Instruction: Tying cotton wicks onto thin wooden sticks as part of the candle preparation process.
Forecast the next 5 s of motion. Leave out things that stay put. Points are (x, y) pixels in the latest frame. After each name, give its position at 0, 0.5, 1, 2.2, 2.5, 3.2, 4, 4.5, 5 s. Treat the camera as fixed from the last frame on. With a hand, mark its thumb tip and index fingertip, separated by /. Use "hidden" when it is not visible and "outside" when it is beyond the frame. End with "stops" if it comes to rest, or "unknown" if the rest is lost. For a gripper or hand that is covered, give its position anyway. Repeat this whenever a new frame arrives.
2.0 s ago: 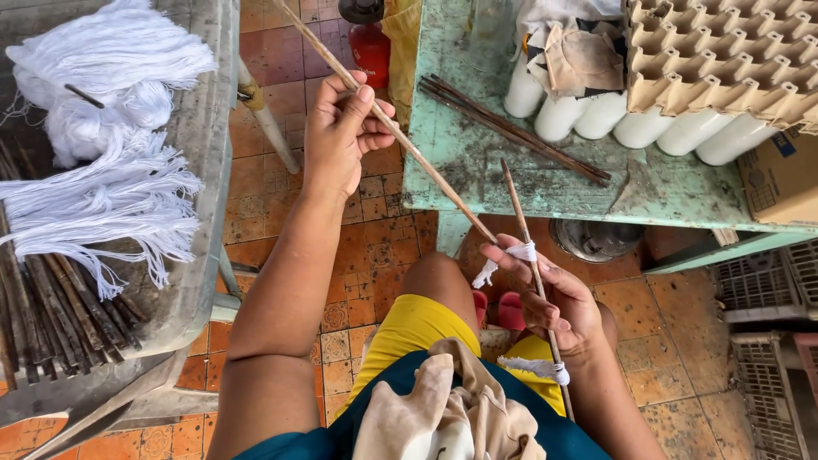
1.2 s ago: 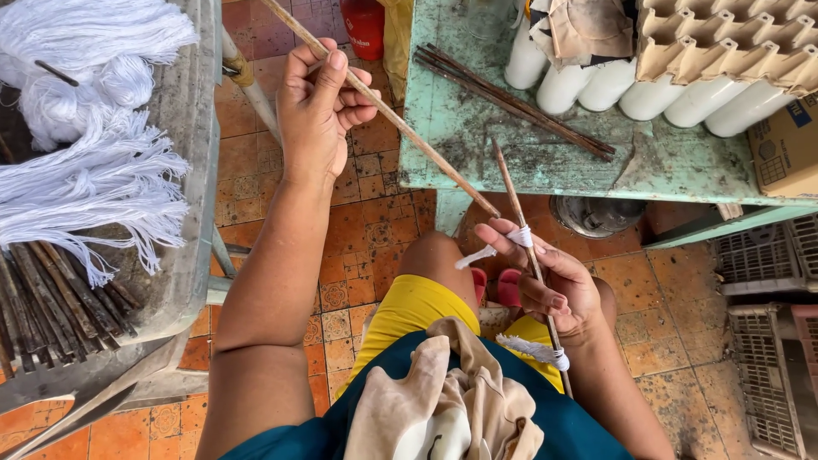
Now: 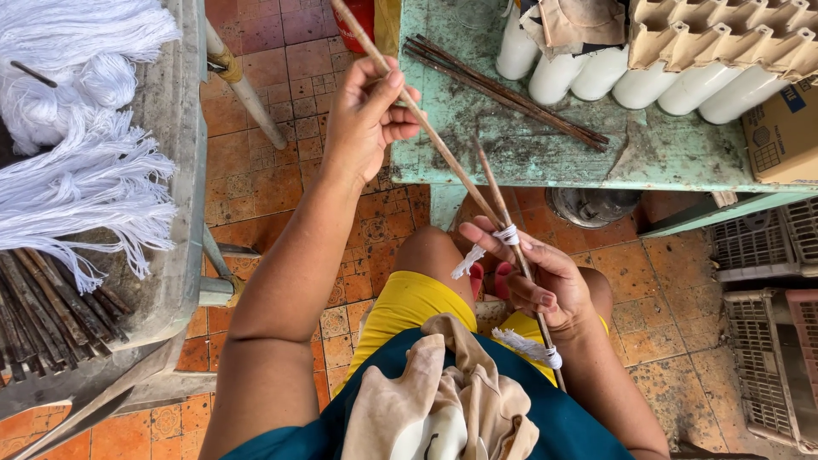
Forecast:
pointed wooden stick: (520, 259) (509, 256) (529, 245) (467, 267) (440, 205) (482, 151) (503, 154) (512, 161) (502, 158)
light wooden stick: (412, 105) (497, 230) (510, 217) outside outside hidden hidden hidden hidden
white cotton wick bundle: (534, 349) (527, 342) (531, 330) (486, 307) (478, 261) (477, 219) (486, 229) stops
white cotton wick bundle: (498, 240) (498, 229) (512, 213) (73, 230) stops
left hand: (399, 81)/(400, 72) (484, 235)/(478, 226) (382, 257)/(388, 241) (339, 199)/(350, 172) (340, 127)/(359, 133) (485, 220)/(482, 208) (481, 210)/(482, 210) (485, 216)/(486, 216) (491, 226)/(485, 222)
right hand: (524, 249)/(479, 224) (517, 236)/(486, 215) (526, 210)/(495, 187) (414, 217)/(398, 207) (509, 212)/(495, 166) (503, 209)/(495, 199) (500, 212)/(498, 218) stops

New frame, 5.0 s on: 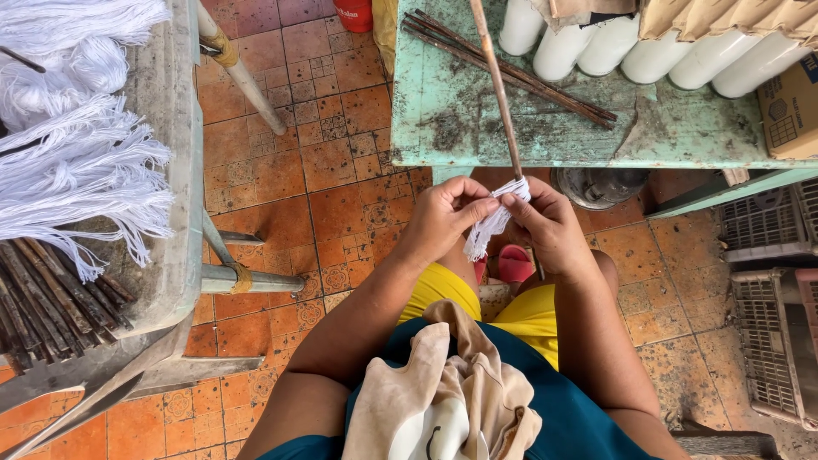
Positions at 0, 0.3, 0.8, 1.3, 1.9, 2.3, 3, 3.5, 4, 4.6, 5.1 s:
pointed wooden stick: (509, 134) (475, 141) (505, 140) (508, 144) (504, 145) (498, 145) (503, 146) (504, 148) (488, 149) (493, 150) (499, 154)
white cotton wick bundle: (495, 212) (480, 207) (494, 200) (494, 199) (492, 197) (487, 195) (488, 198) (487, 197) (476, 170) (479, 185) (483, 187)
left hand: (497, 205)/(491, 201) (451, 156)/(456, 156) (487, 202)/(492, 193) (493, 207)/(489, 197) (484, 193)/(481, 194) (481, 182)/(479, 184) (487, 193)/(479, 199) (495, 210)/(483, 203) (477, 183)/(479, 183) (479, 204)/(478, 203) (478, 195)/(477, 203)
right hand: (506, 194)/(505, 204) (501, 210)/(496, 194) (509, 196)/(504, 191) (506, 197)/(508, 201) (497, 200)/(495, 203) (493, 200)/(495, 208) (497, 199)/(502, 209) (495, 195)/(500, 211) (504, 203)/(496, 187) (498, 203)/(495, 201) (496, 204)/(497, 208)

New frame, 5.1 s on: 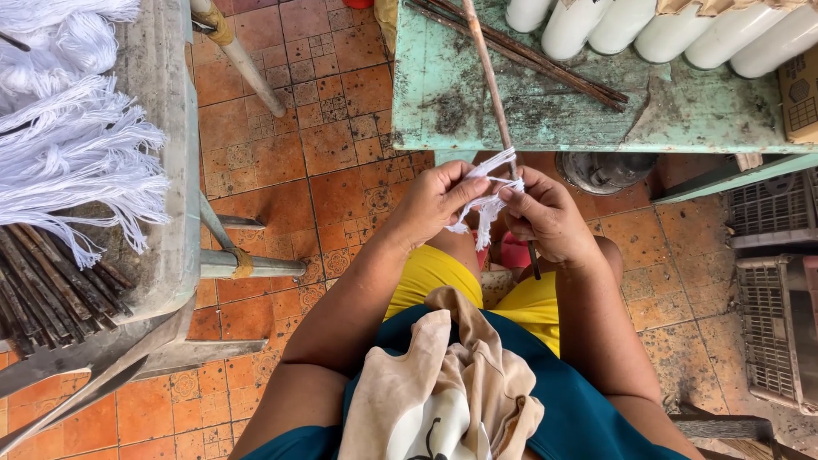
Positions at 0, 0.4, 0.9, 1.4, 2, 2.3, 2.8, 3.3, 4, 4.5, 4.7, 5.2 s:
pointed wooden stick: (505, 137) (505, 137) (500, 138) (503, 137) (469, 138) (485, 136) (491, 135) (489, 135) (484, 136) (469, 136) stops
white cotton wick bundle: (488, 172) (487, 177) (484, 176) (486, 177) (460, 161) (472, 175) (476, 173) (476, 170) (474, 170) (457, 163) (460, 164) (467, 163)
left hand: (483, 180)/(481, 189) (492, 201)/(487, 199) (482, 187)/(478, 196) (490, 197)/(481, 203) (479, 192)/(479, 188) (487, 199)/(481, 198) (483, 191)/(477, 202) (481, 188)/(478, 186) (481, 179)/(483, 184) (470, 188)/(465, 192) (470, 191)/(467, 199) (470, 184)/(464, 201)
right hand: (501, 190)/(502, 194) (500, 188)/(502, 193) (493, 197)/(496, 199) (497, 193)/(502, 201) (503, 197)/(494, 179) (501, 198)/(498, 185) (498, 190)/(499, 192) (486, 198)/(490, 200) (490, 196)/(490, 203) (490, 199)/(491, 207) (485, 203)/(487, 204) (495, 195)/(491, 199)

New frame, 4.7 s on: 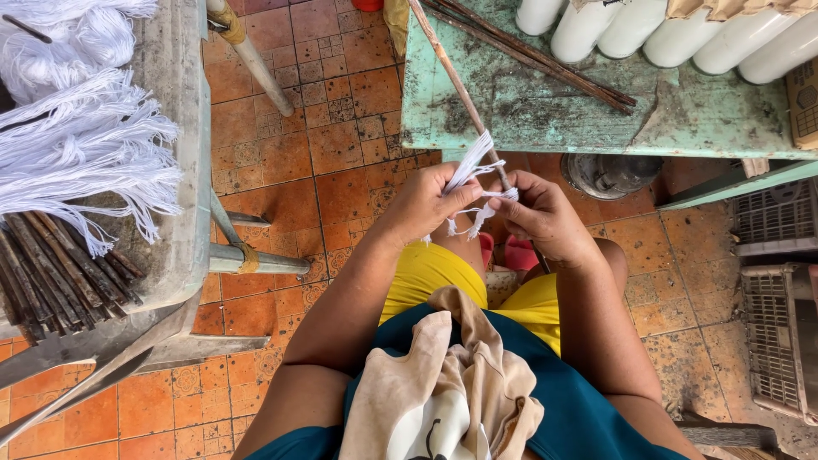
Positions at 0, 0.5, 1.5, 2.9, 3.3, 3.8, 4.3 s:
pointed wooden stick: (483, 133) (485, 134) (461, 129) (484, 118) stops
left hand: (479, 187)/(475, 195) (479, 181)/(473, 198) (491, 198)/(488, 185) (484, 202)/(477, 190) (488, 202)/(481, 188) (482, 193)/(478, 186) (482, 180)/(477, 177)
right hand: (493, 200)/(495, 202) (503, 193)/(499, 197) (501, 189)/(493, 191) (492, 190)/(495, 188) (495, 185)/(498, 189) stops

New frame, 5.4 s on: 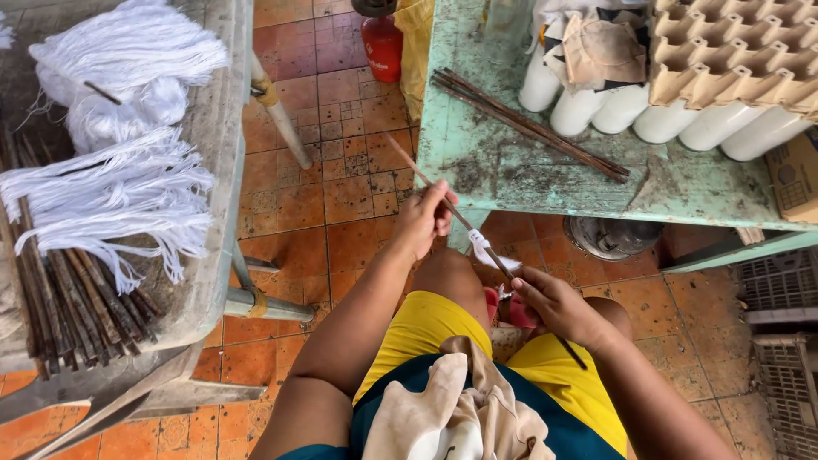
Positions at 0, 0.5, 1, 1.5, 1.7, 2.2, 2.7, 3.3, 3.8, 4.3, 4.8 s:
pointed wooden stick: (483, 247) (531, 251) (547, 255) (554, 247) (534, 243) (486, 260) (480, 261) (511, 239) (445, 275) (480, 224) (416, 258)
brown wooden stick: hidden hidden (528, 133) (513, 113) (393, 89) (339, 155) (357, 162) (514, 248) (245, 151) (8, 238) (4, 239)
white cotton wick bundle: (488, 252) (545, 333) (568, 333) (569, 330) (558, 337) (537, 378) (538, 383) (531, 362) hidden hidden hidden
small white cotton wick bundle: hidden (523, 248) (533, 257) (545, 253) (529, 260) (482, 283) (483, 288) (510, 257) (306, 192) (96, 207) (90, 220)
left hand: (443, 181)/(458, 199) (511, 206)/(522, 183) (508, 126)/(508, 124) (496, 113)/(498, 106) (424, 74)/(392, 86) (312, 85)/(272, 108) (338, 93)/(299, 112) (405, 240)/(420, 232) (256, 188)/(248, 168) (18, 262)/(2, 240) (340, 243)/(357, 217)
right hand: (516, 282)/(505, 288) (540, 266)/(530, 246) (558, 272)/(540, 238) (565, 261)/(545, 234) (549, 268)/(525, 242) (511, 284)/(476, 266) (503, 292)/(464, 274) (597, 246)/(500, 234) (467, 290)/(441, 260) (492, 251)/(474, 223) (432, 270)/(408, 244)

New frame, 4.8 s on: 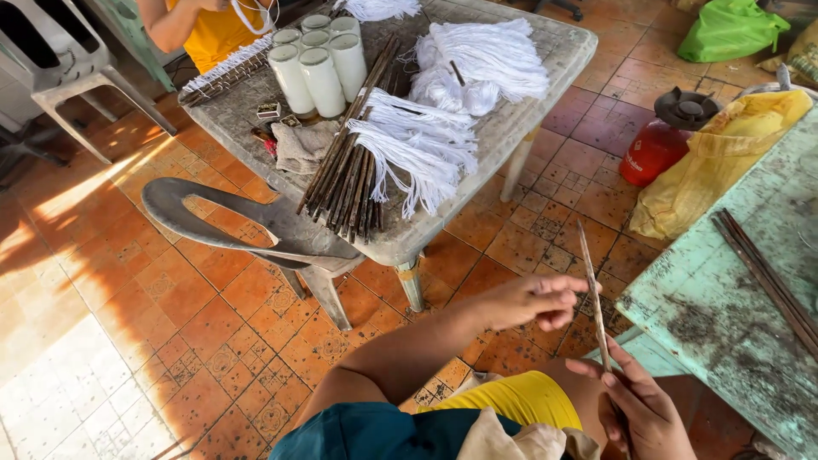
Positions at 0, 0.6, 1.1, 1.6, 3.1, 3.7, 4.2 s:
pointed wooden stick: (606, 358) (634, 346) (657, 322) (654, 312) (707, 321) (707, 322) (713, 326)
white cotton wick bundle: hidden (662, 416) (622, 360) (636, 340) (661, 347) (660, 349) (668, 353)
left hand: (568, 294)/(593, 285) (559, 250)/(578, 263) (638, 362)/(645, 362) (629, 345)/(634, 346) (654, 344)/(651, 343) (643, 337)/(645, 344) (661, 353)/(655, 353)
right hand: (615, 381)/(606, 340) (674, 422)/(679, 370) (653, 385)/(662, 351) (656, 370)/(647, 351) (670, 351)/(666, 362) (671, 356)/(662, 357) (673, 359)/(668, 366)

